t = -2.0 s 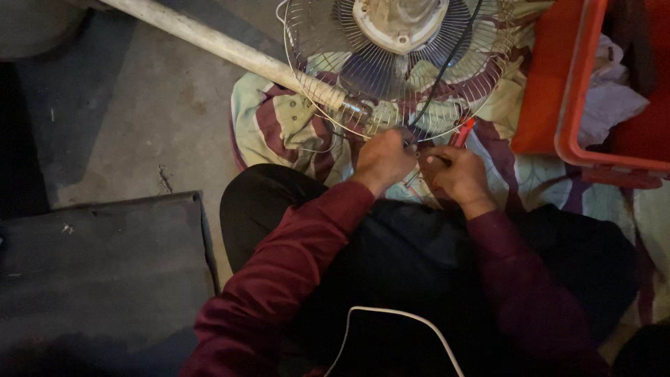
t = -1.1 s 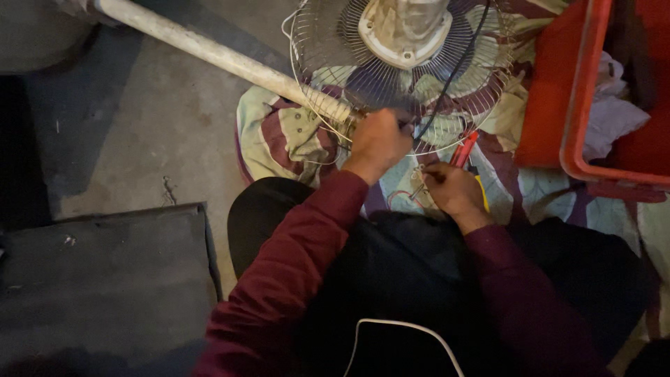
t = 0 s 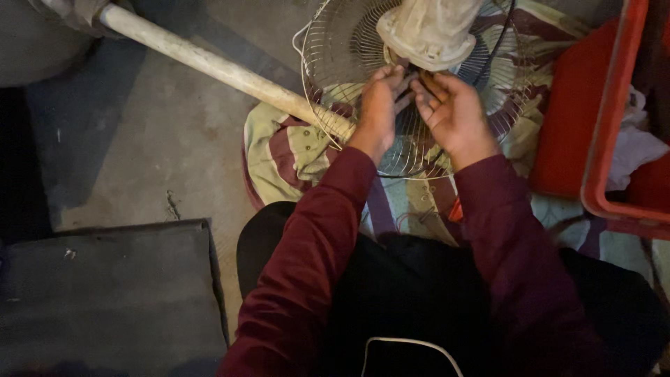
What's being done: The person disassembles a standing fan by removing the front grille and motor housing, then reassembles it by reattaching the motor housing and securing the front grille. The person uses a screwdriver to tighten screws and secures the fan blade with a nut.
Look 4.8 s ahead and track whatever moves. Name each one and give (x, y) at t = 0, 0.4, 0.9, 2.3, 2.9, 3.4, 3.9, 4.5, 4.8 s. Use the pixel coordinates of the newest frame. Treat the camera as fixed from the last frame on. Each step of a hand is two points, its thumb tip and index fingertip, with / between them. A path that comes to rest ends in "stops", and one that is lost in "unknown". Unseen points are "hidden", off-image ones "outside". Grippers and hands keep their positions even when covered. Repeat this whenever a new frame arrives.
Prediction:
fan head with round wire grille: (414, 88) (414, 85) (411, 86) (420, 93) (420, 93) (423, 85) (427, 88) (459, 92) (472, 107)
cream plastic motor housing: (433, 27) (431, 28) (429, 29) (431, 49) (431, 49) (433, 29) (445, 29) (469, 25) (478, 25)
left hand: (397, 72)/(403, 68) (398, 74)/(405, 66) (398, 74)/(408, 69) (448, 136)/(456, 122) (452, 173)/(447, 167) (412, 96)/(430, 50) (409, 71)/(420, 55) (411, 75)/(424, 35) (432, 91)/(431, 59)
right hand: (442, 76)/(431, 70) (447, 80)/(442, 79) (437, 73)/(439, 61) (459, 207)/(460, 205) (455, 172)/(447, 163) (441, 172)/(434, 173) (450, 170)/(441, 160) (492, 165)/(485, 163) (512, 189)/(498, 183)

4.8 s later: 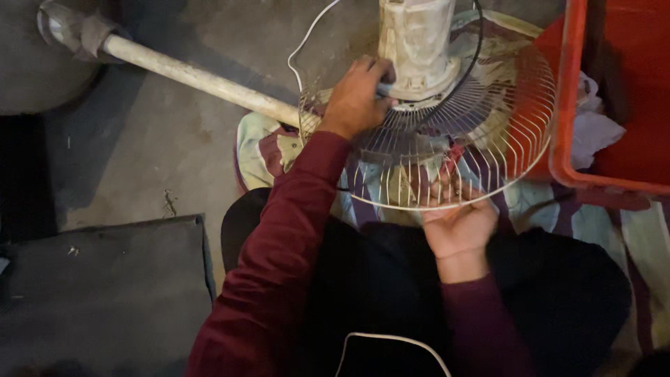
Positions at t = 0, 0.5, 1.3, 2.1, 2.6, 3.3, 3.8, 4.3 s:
fan head with round wire grille: (427, 115) (424, 122) (437, 113) (426, 131) (433, 86) (444, 5) (444, 114) (418, 163)
cream plastic motor housing: (417, 47) (412, 53) (433, 43) (411, 49) (391, 19) outside (394, 27) (419, 84)
left hand: (394, 104)/(389, 78) (394, 109)/(389, 90) (401, 91)/(401, 70) (387, 180)/(420, 143) unknown
right hand: (471, 187)/(458, 182) (475, 193)/(462, 189) (472, 185)/(458, 176) (515, 188)/(502, 176) (460, 147)/(446, 149) (437, 146)/(429, 147) (449, 144)/(435, 133) (449, 161)/(426, 152)

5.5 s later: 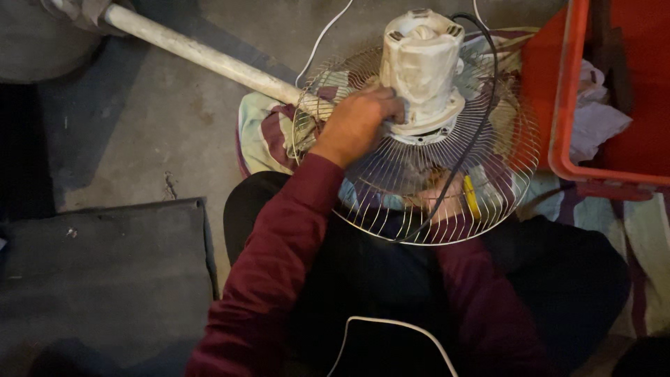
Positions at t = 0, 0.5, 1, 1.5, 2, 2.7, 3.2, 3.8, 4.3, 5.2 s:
cream plastic motor housing: (421, 71) (422, 69) (425, 54) (418, 49) (416, 61) (419, 59) (420, 60) (423, 63) stops
left hand: (384, 126)/(396, 117) (394, 133)/(415, 112) (400, 112)/(425, 88) (402, 114)/(424, 85) (412, 136)/(434, 103) (407, 123)/(427, 99) (409, 120)/(427, 100) (407, 121)/(426, 102) stops
right hand: (456, 155)/(440, 149) (463, 152)/(449, 149) (493, 159)/(482, 157) (514, 150)/(506, 151) (461, 153)/(452, 152) (445, 154)/(438, 151) (446, 154)/(439, 150) (432, 148)/(426, 142) (435, 143)/(429, 135) (435, 143)/(430, 133)

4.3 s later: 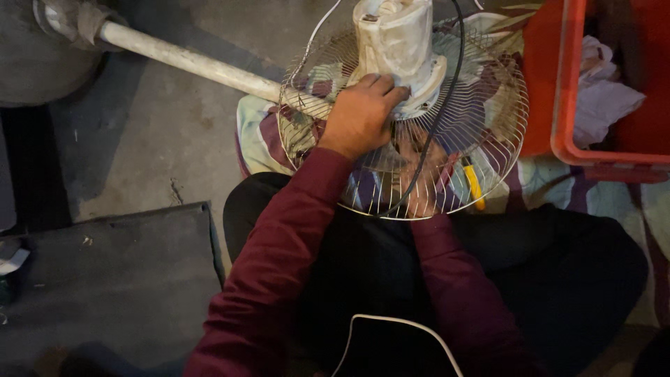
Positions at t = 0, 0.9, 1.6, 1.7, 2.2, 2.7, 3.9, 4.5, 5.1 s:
fan head with round wire grille: (403, 125) (407, 123) stops
left hand: (386, 116)/(404, 92) (387, 115)/(406, 94) (391, 119)/(406, 100) (387, 126)/(405, 103) (389, 101)/(404, 82) (389, 112)/(406, 98) (388, 106)/(404, 92) (392, 111)/(407, 106) (401, 114)/(409, 102)

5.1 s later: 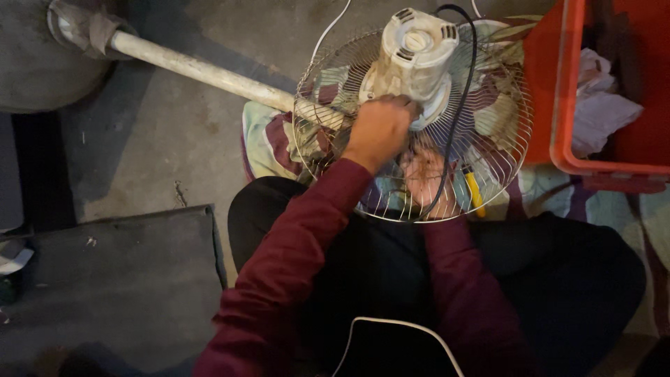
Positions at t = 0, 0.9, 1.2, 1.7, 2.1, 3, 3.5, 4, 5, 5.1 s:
fan head with round wire grille: (412, 128) (412, 123) (412, 122) (400, 109) (397, 115) (396, 115) (394, 113) (395, 110) stops
cream plastic motor housing: (414, 64) (413, 59) (413, 56) (411, 43) (418, 55) (416, 53) (419, 58) stops
left hand: (406, 124)/(414, 112) (414, 116)/(418, 108) (414, 110)/(416, 104) (410, 100)/(413, 91) (412, 108)/(415, 99) (405, 105)/(410, 97) (409, 114)/(411, 106) (406, 120)/(410, 106) (382, 121)/(391, 100) (361, 124)/(357, 104)
right hand: (428, 148)/(420, 143) (424, 145)/(421, 128) (429, 148)/(424, 141) (520, 166)/(490, 147) (469, 169)/(474, 166) (399, 187)/(403, 176) (409, 207)/(410, 201) (419, 120)/(423, 108) (440, 108)/(443, 97) (445, 106)/(448, 94)

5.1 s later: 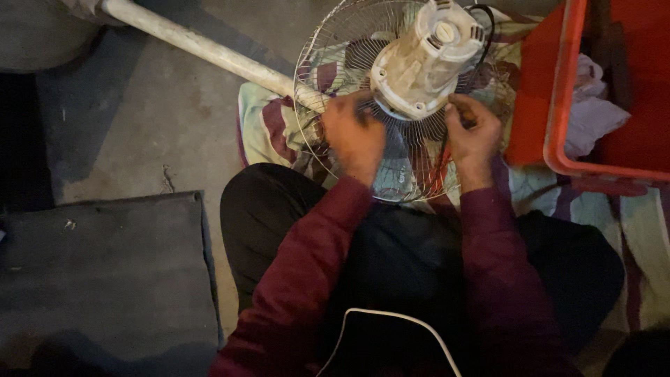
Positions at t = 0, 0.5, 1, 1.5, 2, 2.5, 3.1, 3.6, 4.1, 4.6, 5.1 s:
fan head with round wire grille: (403, 107) (411, 106) (406, 103) (406, 101) (408, 101) (411, 104) (419, 84) (419, 83) (423, 66) (457, 24) outside
cream plastic motor housing: (430, 58) (432, 58) (432, 55) (435, 49) (432, 57) (432, 49) (422, 10) (423, 5) outside outside hidden
left hand: (368, 118)/(367, 97) (336, 143)/(334, 136) (324, 142)/(334, 133) (409, 127)/(428, 91) (407, 135)/(415, 100) (428, 131)/(428, 103) (432, 176)/(463, 140) (438, 170)/(460, 153) (440, 136)/(450, 113) outside unknown
right hand: (449, 107)/(452, 96) (431, 112)/(433, 101) (432, 112)/(432, 103) (482, 133)/(482, 131) (497, 152)/(485, 161) (507, 160)/(490, 150) (484, 130)/(470, 117) (423, 120)/(428, 103) (418, 112)/(427, 93) (485, 66)/(477, 56) outside

